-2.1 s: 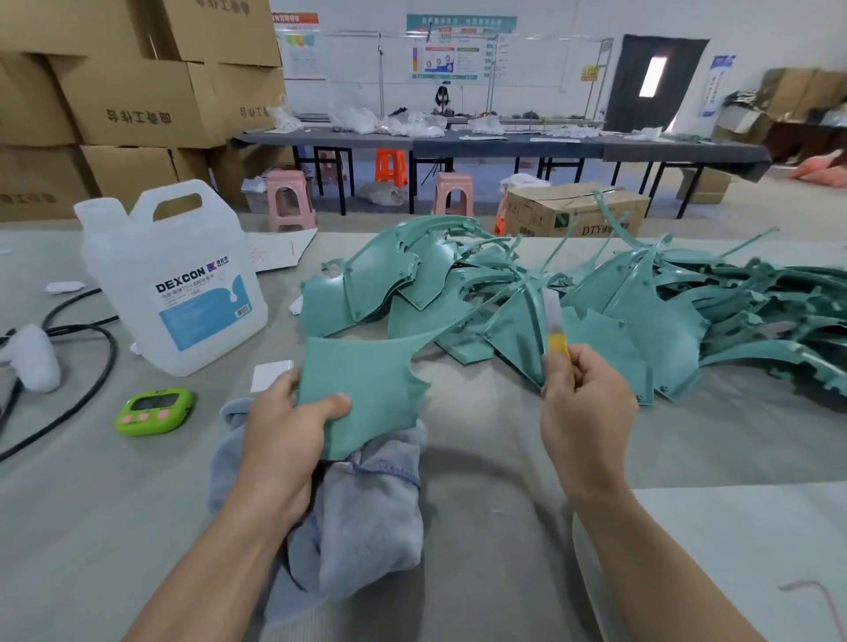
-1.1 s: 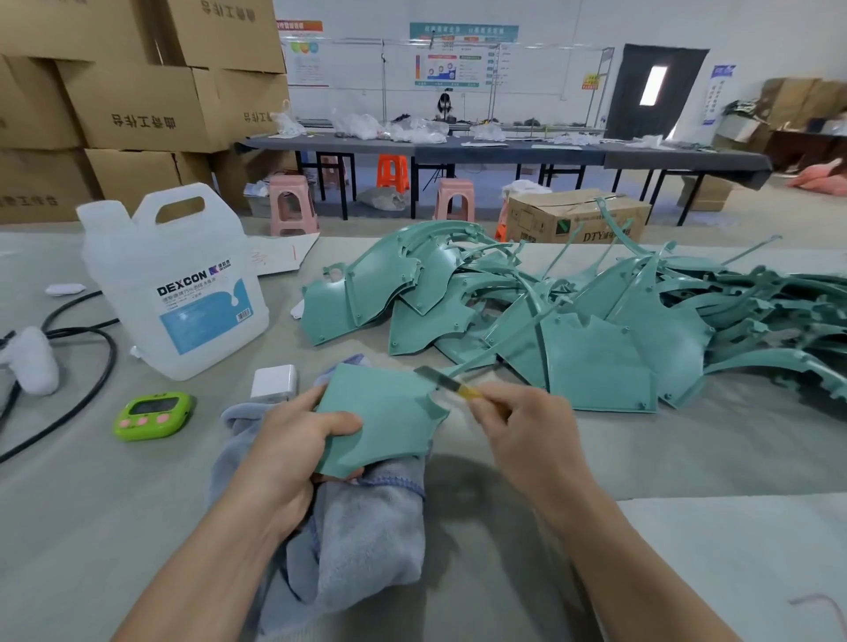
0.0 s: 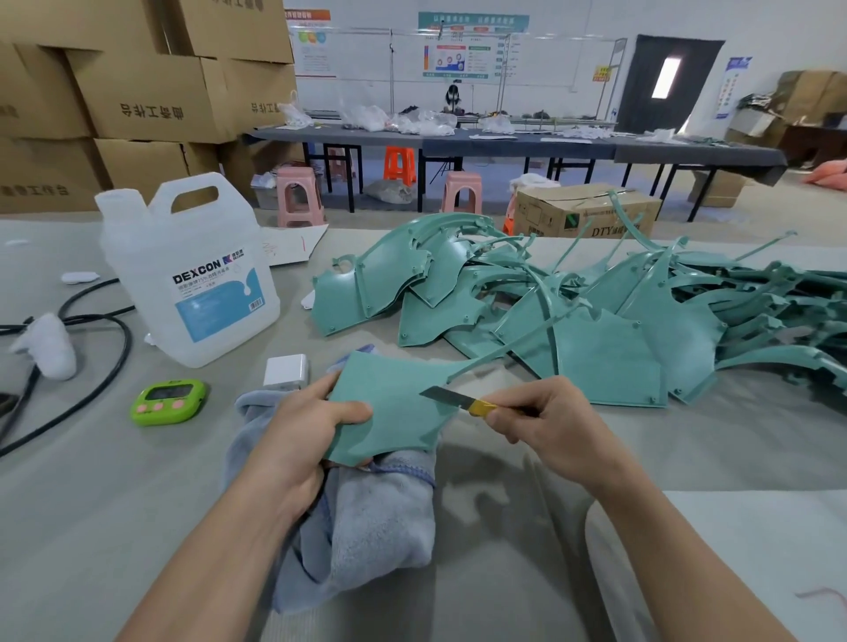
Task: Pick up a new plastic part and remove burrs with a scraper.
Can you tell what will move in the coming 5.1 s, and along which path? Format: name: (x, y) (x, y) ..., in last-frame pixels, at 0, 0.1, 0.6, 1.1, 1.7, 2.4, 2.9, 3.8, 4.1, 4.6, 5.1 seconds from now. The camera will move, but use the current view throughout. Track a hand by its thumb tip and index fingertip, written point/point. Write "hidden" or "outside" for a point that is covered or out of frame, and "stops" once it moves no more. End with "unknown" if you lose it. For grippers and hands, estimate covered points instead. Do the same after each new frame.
green plastic part: (393, 402) (392, 403) (388, 402) (372, 391) (379, 392) (408, 383) (418, 381) (407, 372) (414, 376) (418, 379) (422, 377)
yellow-handled scraper: (472, 405) (482, 404) (497, 390) (459, 399) (473, 389) (484, 370) (510, 348) (492, 358) (424, 390) (452, 371) (504, 352)
left hand: (370, 413)/(374, 368) (370, 414)/(376, 370) (368, 412)/(373, 382) (350, 399)/(354, 387) (356, 401)/(360, 382) (389, 389)/(361, 332) (385, 386)/(378, 404) (372, 379)/(358, 422) (379, 384)/(362, 420) stops
right hand: (484, 416)/(473, 414) (492, 412)/(480, 405) (507, 400)/(493, 393) (468, 412)/(460, 411) (481, 396)/(472, 400) (485, 392)/(467, 392) (514, 367)/(496, 373) (499, 370)/(508, 406) (439, 402)/(457, 431) (463, 387)/(477, 422) (509, 366)/(505, 392)

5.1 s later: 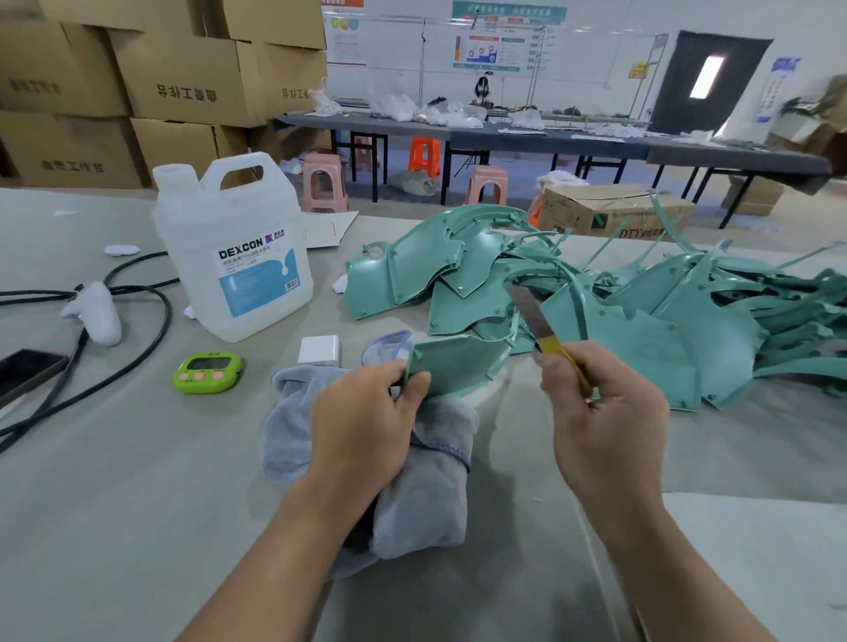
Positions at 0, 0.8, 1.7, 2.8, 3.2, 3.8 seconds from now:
green plastic part: (457, 363) (548, 325) (454, 351) (463, 363) (462, 400) (415, 341)
yellow-handled scraper: (547, 342) (647, 324) (527, 355) (576, 388) (586, 393) (615, 407)
left hand: (417, 369)/(401, 400) (479, 384)/(470, 335) (405, 376)/(421, 360) (418, 381)/(438, 359) (416, 380)/(443, 377) (394, 367)/(385, 331)
right hand: (548, 356)/(543, 382) (619, 347)/(588, 363) (509, 380)/(515, 408) (577, 394)/(589, 433) (497, 394)/(492, 386) (465, 378)/(460, 357)

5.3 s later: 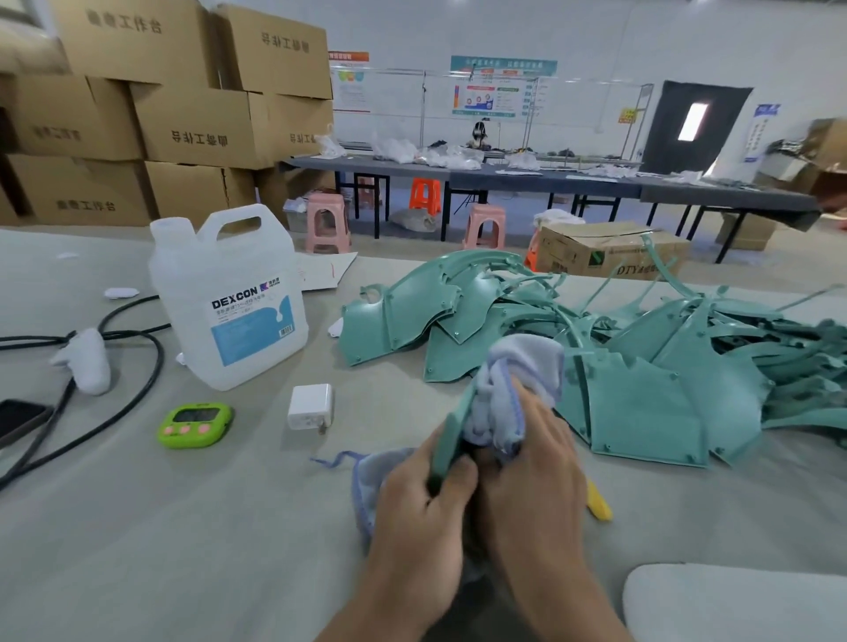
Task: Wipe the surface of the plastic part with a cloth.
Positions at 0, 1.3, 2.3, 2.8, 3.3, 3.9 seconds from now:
green plastic part: (451, 437) (418, 420) (443, 458) (368, 424) (340, 451) (434, 438)
blue-grey cloth: (503, 404) (536, 456) (504, 439) (412, 463) (416, 476) hidden
left hand: (471, 457)/(478, 432) (388, 451)/(378, 467) (418, 424)/(423, 391) (407, 455)/(404, 454) (359, 406)/(383, 429) (378, 406)/(393, 418)
right hand: (482, 450)/(495, 368) (613, 414)/(625, 414) (487, 457)/(484, 414) (409, 504)/(396, 431) (419, 503)/(399, 498) unknown

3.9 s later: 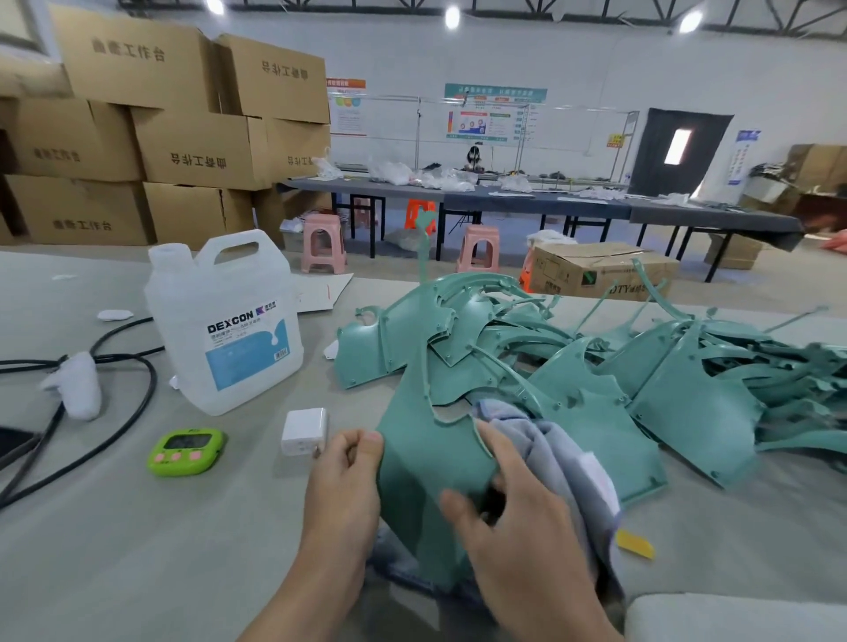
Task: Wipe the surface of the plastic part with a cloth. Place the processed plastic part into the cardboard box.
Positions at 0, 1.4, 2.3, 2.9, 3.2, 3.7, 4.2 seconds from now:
green plastic part: (430, 463) (650, 617) hidden hidden hidden hidden hidden
blue-grey cloth: hidden (470, 497) (470, 497) (470, 497) (470, 497) (470, 497) (528, 522)
green plastic part: (609, 437) (609, 437) (609, 437) (609, 437) (609, 437) (583, 387) (547, 379)
left hand: (373, 431)/(389, 443) (585, 534)/(602, 525) unknown

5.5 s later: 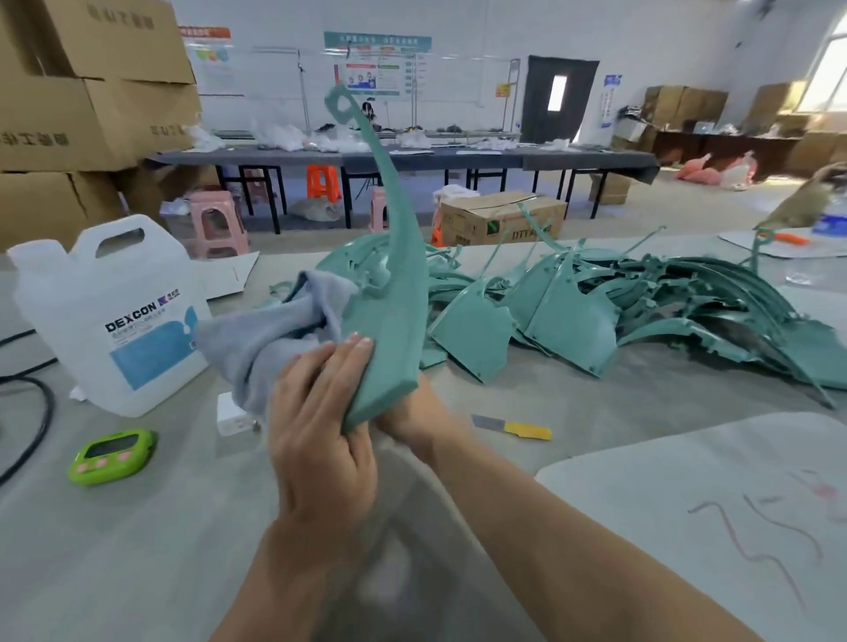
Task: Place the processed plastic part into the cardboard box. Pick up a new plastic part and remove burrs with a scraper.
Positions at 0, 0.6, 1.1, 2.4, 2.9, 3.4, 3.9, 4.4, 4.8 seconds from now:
yellow-handled scraper: (513, 428) (512, 429) (521, 375) (532, 383) (508, 389) (555, 397) (531, 385) (559, 368) (523, 385)
blue-grey cloth: (271, 342) (274, 419) stops
green plastic part: (386, 331) (430, 413) (421, 406) (422, 418) (396, 418) (369, 406) (363, 410) (384, 407) (427, 423)
left hand: (342, 391)/(354, 343) (396, 445)/(416, 404) (409, 425)/(417, 400) (401, 417)/(412, 411) (375, 404)/(383, 403) (349, 396)/(364, 395) (348, 400)/(366, 399) (367, 423)/(381, 402) (419, 439)/(437, 438)
right hand: (342, 386)/(348, 361) (541, 435)/(543, 436) (532, 406)/(512, 395) (541, 392)/(531, 400) (518, 406)/(507, 413) (569, 403)/(561, 419) (538, 396)/(531, 417) (560, 390)/(552, 409) (515, 401)/(505, 406)

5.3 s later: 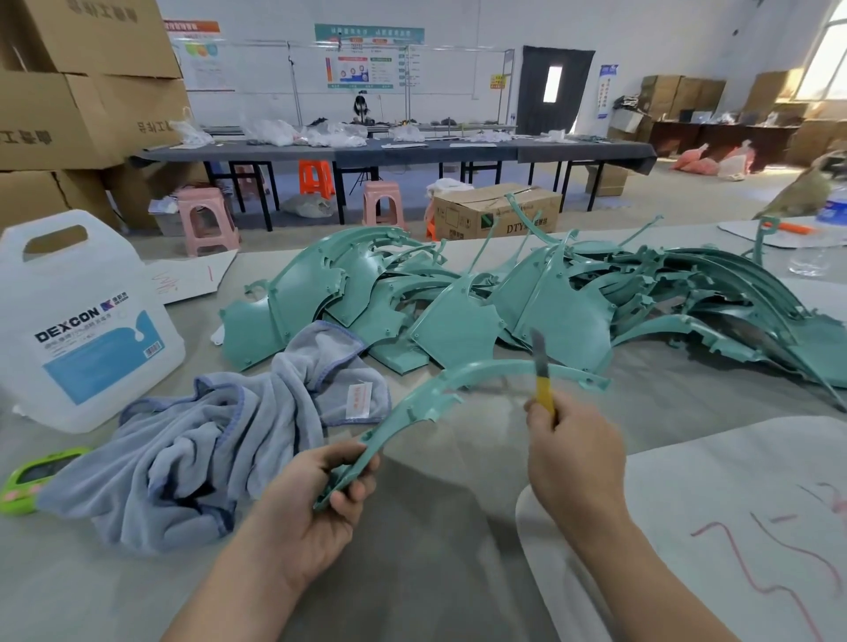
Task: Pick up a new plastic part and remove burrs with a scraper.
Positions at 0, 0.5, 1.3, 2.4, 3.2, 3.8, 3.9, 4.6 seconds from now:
yellow-handled scraper: (543, 383) (469, 411) (544, 372) (479, 409) (481, 413) (473, 430) (478, 420) (483, 408)
green plastic part: (390, 426) (385, 426) (388, 439) (409, 423) (421, 428) (390, 418) (396, 420) (372, 418)
left hand: (369, 453)/(382, 439) (365, 451)/(398, 439) (377, 484)/(416, 463) (369, 431)/(373, 387) (389, 453)/(420, 434) (355, 432)/(373, 397) (359, 429)/(372, 390) (346, 446)/(352, 398)
right hand: (542, 403)/(541, 434) (476, 425)/(467, 422) (546, 388)/(529, 379) (470, 431)/(455, 455) (469, 425)/(453, 452) (475, 450)/(449, 462) (470, 448)/(447, 459) (488, 428)/(477, 447)

